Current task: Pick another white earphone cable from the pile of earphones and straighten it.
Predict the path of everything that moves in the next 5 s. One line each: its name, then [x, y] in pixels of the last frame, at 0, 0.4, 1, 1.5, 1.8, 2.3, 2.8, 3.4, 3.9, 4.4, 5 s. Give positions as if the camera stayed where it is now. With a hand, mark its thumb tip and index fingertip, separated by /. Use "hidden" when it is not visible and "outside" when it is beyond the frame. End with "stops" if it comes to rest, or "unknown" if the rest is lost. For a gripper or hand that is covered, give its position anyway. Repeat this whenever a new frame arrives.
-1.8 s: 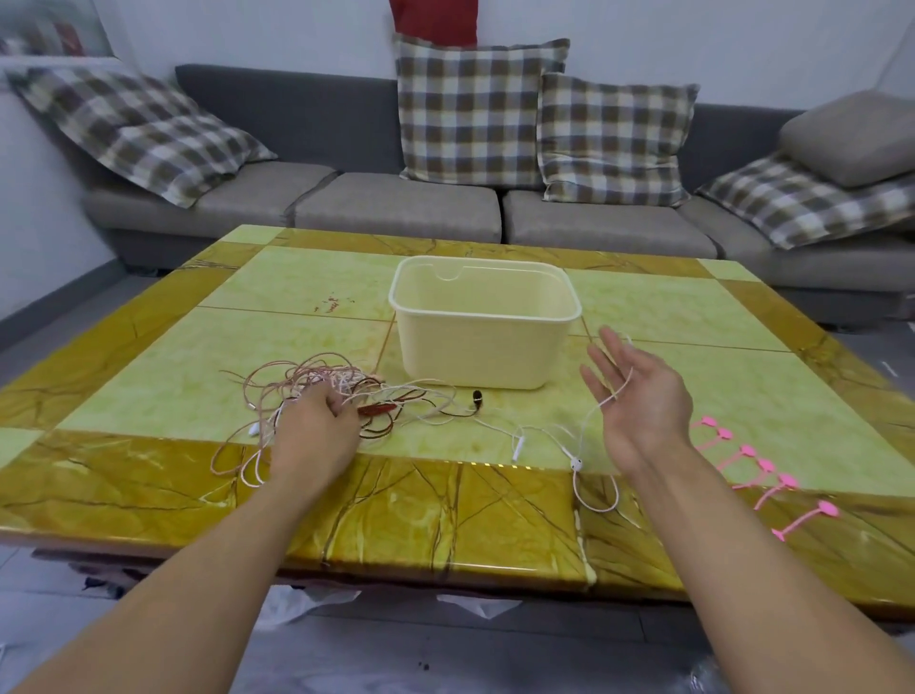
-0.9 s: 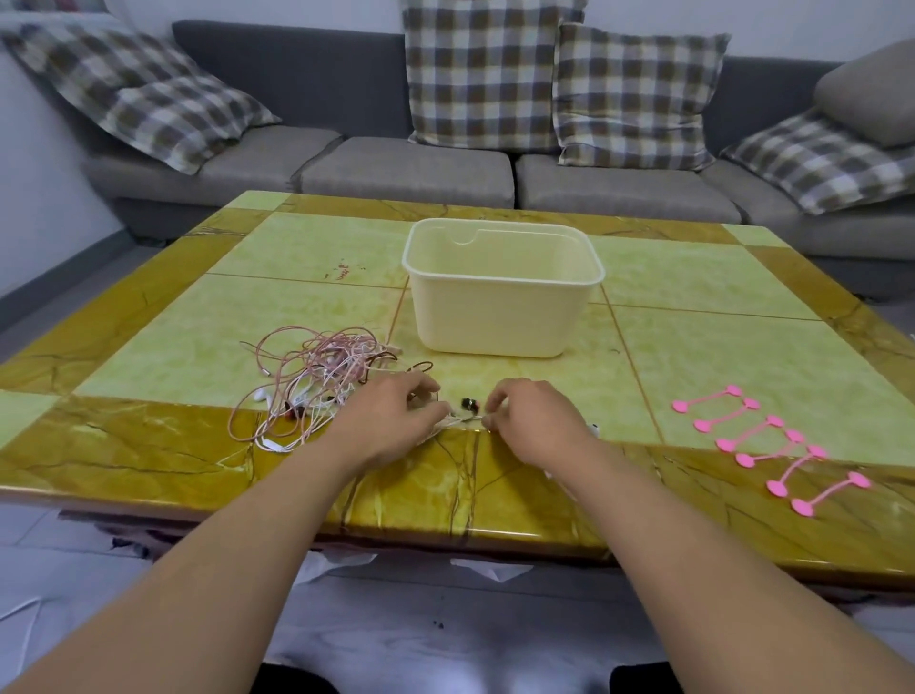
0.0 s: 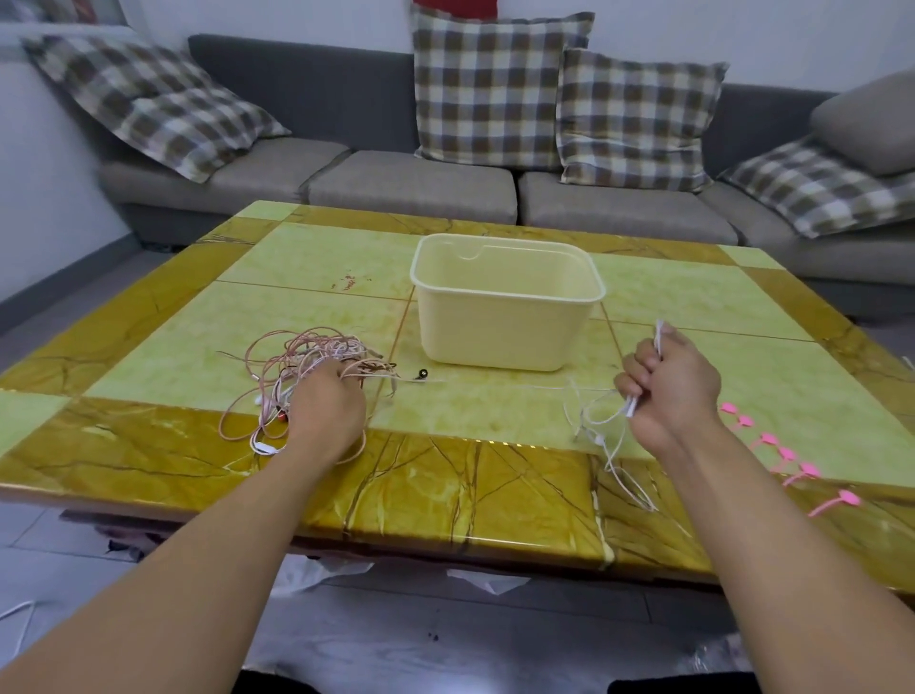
white earphone cable: [608, 422] [493, 437] [530, 397] [559, 487] [547, 493] [539, 487] [539, 482] [530, 474] [539, 472] [527, 488] [565, 472]
tangled pile of earphones: [303, 379] [307, 381] [305, 382] [305, 384] [305, 384] [305, 384] [305, 384] [305, 384] [298, 384] [288, 383] [264, 377]
left hand: [339, 374]/[348, 388] [390, 362]/[379, 368] [412, 438]/[395, 383] [404, 409]/[390, 406] [416, 409]/[396, 413] [417, 420]/[408, 432] [433, 438]/[419, 438] [413, 423]/[413, 435] [379, 403]/[380, 412] [407, 413]/[379, 384] [348, 394]/[324, 362]
right hand: [654, 341]/[655, 332] [477, 436]/[492, 418] [585, 304]/[586, 324] [475, 431]/[484, 434] [475, 401]/[477, 415] [461, 400]/[468, 413] [447, 420]/[455, 424] [415, 425]/[439, 432] [461, 396]/[479, 416] [455, 399]/[456, 412] [522, 377]/[523, 388]

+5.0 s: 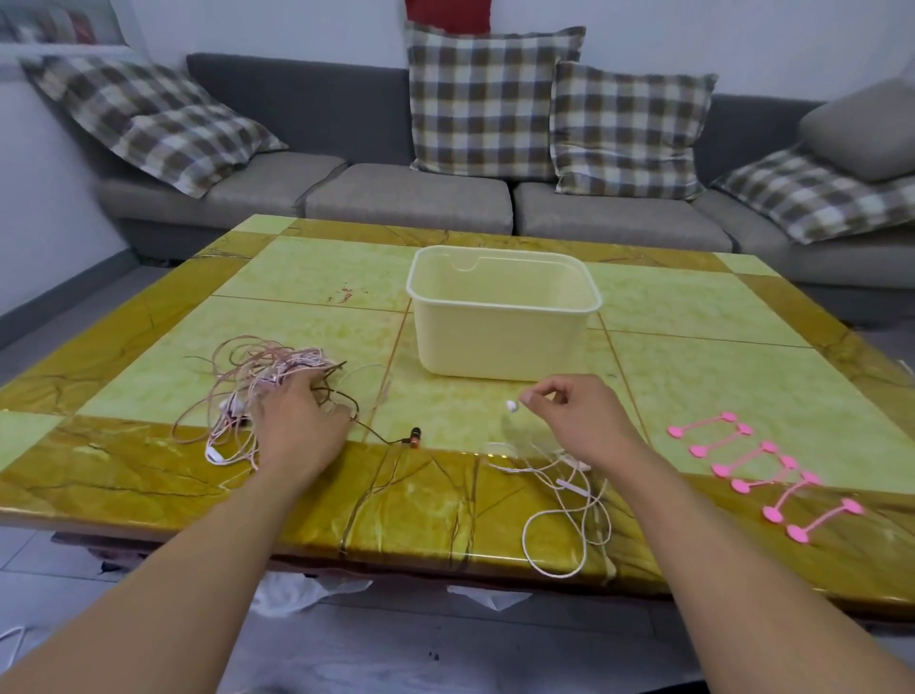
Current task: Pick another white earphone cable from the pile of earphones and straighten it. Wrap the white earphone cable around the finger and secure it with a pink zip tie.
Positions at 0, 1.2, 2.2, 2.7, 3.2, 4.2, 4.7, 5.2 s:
white earphone cable: [565, 486] [544, 469] [481, 495] [533, 483] [553, 500] [543, 450] [552, 498] [556, 442]
left hand: [345, 409]/[321, 378] [512, 433]/[515, 433] [468, 361]/[481, 345] [498, 352]/[517, 374] [453, 380]/[460, 344] [540, 431]/[577, 414] [458, 375]/[482, 359] [528, 396]/[558, 428]
right hand: [520, 390]/[521, 401] [554, 462]/[562, 455] [507, 397]/[494, 392] [529, 377]/[520, 382] [504, 441]/[494, 452] [536, 386]/[532, 389] [488, 432]/[486, 459] [540, 370]/[541, 380]

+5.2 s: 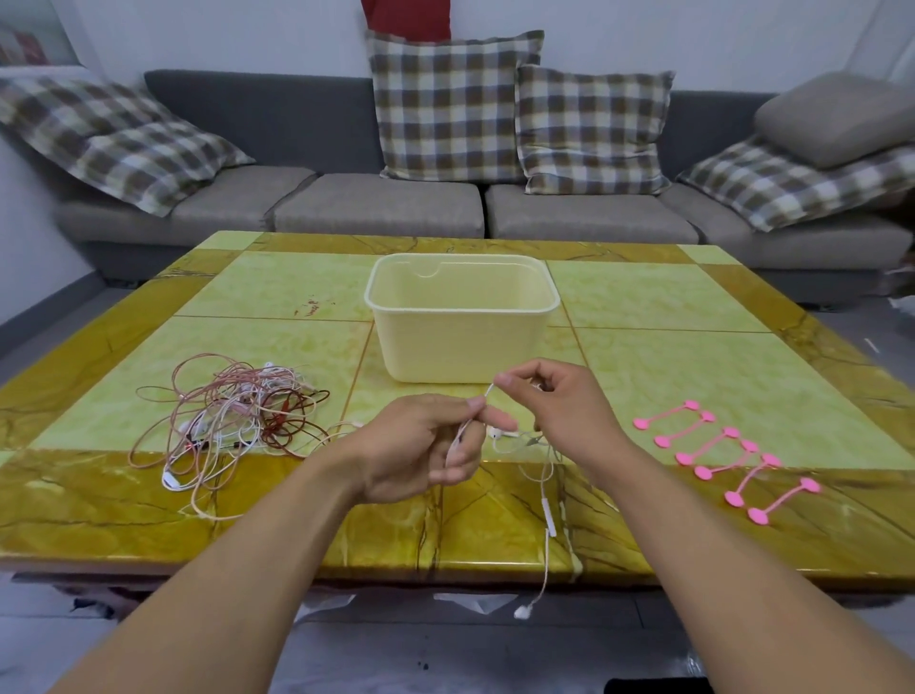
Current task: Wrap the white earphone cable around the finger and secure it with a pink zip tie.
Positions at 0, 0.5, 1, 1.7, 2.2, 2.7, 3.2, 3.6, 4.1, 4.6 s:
white earphone cable: [515, 444] [505, 463] [503, 422] [489, 375] [478, 417] [421, 463] [444, 430] [484, 413] [497, 379] [492, 370]
left hand: [484, 399]/[514, 429] [396, 339]/[420, 330] [453, 360]/[419, 386] [315, 340]/[351, 331] [279, 324]/[302, 311] [369, 301]/[390, 283] [424, 372]/[444, 388] [476, 399]/[464, 419] [454, 371]/[452, 392] [406, 337]/[413, 350]
right hand: [498, 373]/[499, 382] [458, 434]/[452, 454] [493, 390]/[486, 401] [577, 369]/[576, 355] [557, 386]/[540, 373] [426, 471]/[435, 399] [433, 447]/[443, 442] [489, 406]/[491, 406] [525, 377]/[519, 375] [530, 356]/[559, 391]

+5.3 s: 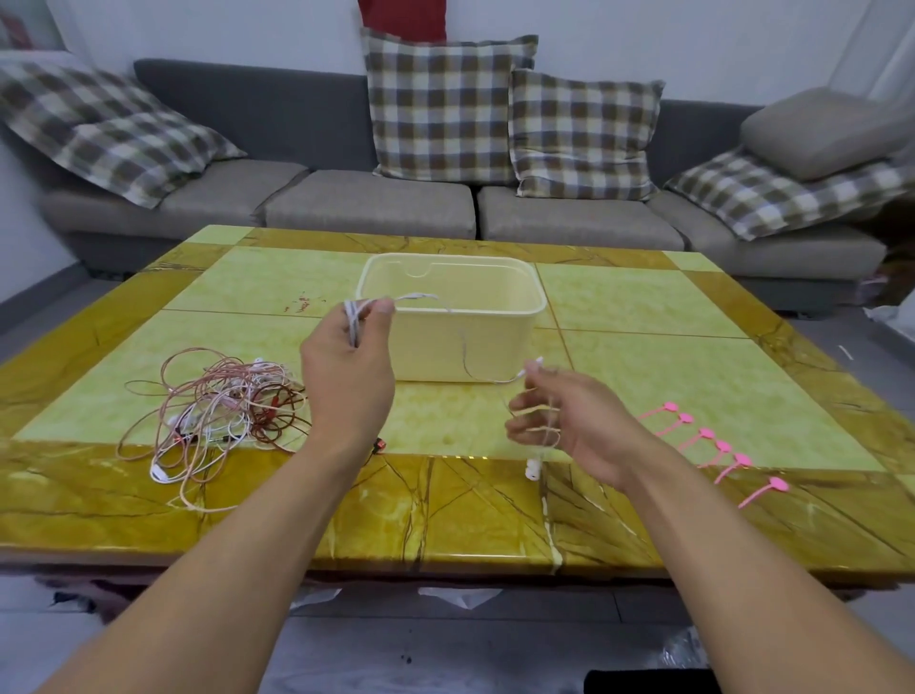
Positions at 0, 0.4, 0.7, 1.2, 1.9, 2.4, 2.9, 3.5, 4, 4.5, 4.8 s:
white earphone cable: [429, 308] [451, 278] [437, 313] [486, 396] [450, 371] [425, 404] [469, 413] [428, 368] [413, 376] [465, 412] [449, 375]
left hand: [380, 297]/[393, 324] [431, 273]/[433, 303] [430, 301]/[435, 323] [477, 369]/[460, 413] [429, 320]/[466, 311] [418, 364]/[412, 334] [477, 375]/[497, 423] [400, 313]/[424, 302] [397, 304]/[435, 284] [467, 379]/[459, 427] [435, 338]/[467, 344]
right hand: [521, 364]/[517, 392] [529, 355]/[517, 338] [489, 333]/[475, 353] [555, 292]/[568, 314] [465, 404]/[470, 434] [444, 427]/[453, 460] [496, 366]/[496, 380] [449, 416]/[449, 435] [444, 424]/[430, 443] [525, 362]/[512, 377] [485, 400]/[466, 415]

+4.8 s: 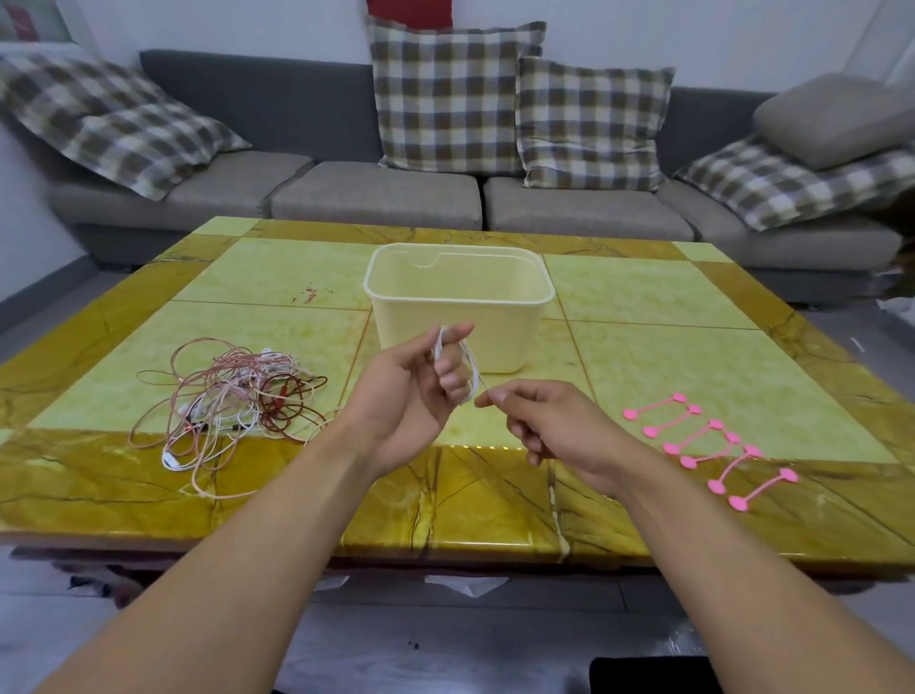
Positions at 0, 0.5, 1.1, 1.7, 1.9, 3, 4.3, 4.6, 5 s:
white earphone cable: [457, 365] [442, 384] [460, 417] [469, 432] [469, 439] [470, 456] [499, 440] [495, 437] [492, 445]
left hand: [444, 328]/[476, 334] [437, 347]/[453, 336] [461, 369]/[489, 419] [458, 348]/[469, 434] [456, 355]/[462, 431] [473, 394]/[487, 439] [517, 401]/[552, 443] [514, 411]/[544, 426] [532, 418]/[536, 471]
right hand: [494, 390]/[475, 405] [456, 415]/[449, 408] [454, 431]/[462, 396] [475, 404]/[475, 401] [471, 414]/[476, 414] [480, 432]/[470, 435] [515, 393]/[499, 391] [519, 400]/[505, 371] [516, 409]/[495, 403]

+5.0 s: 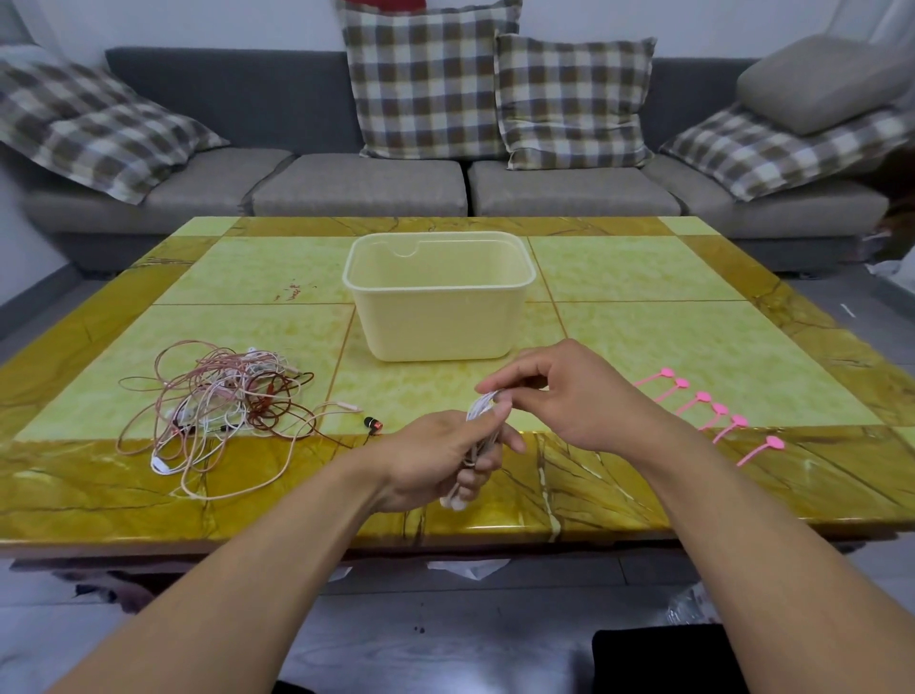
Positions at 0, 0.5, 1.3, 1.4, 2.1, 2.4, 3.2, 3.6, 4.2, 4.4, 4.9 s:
white earphone cable: [476, 429] [479, 452] [556, 465] [563, 465] [616, 460] [606, 435] [541, 444] [512, 419] [496, 394] [505, 398] [512, 409]
pink zip tie: [755, 452] [755, 452] [755, 452] [755, 452] [745, 457] [737, 457] [537, 412] [526, 410] [495, 400] [515, 405] [521, 408]
left hand: [513, 401]/[521, 452] [506, 409]/[528, 464] [570, 430]/[598, 480] [584, 434]/[598, 480] [622, 446]/[616, 478] [613, 422]/[608, 457] [548, 414]/[555, 450] [505, 376]/[539, 414] [485, 367]/[528, 393] [495, 384]/[510, 408] [517, 394]/[511, 430]
right hand: [499, 392]/[477, 388] [510, 403]/[489, 406] [592, 432]/[576, 427] [600, 433]/[582, 426] [749, 469]/[736, 457] [756, 453]/[759, 467] [545, 403]/[547, 418] [516, 400]/[515, 413] [513, 407]/[515, 388] [526, 399]/[512, 383] [530, 396]/[514, 400]

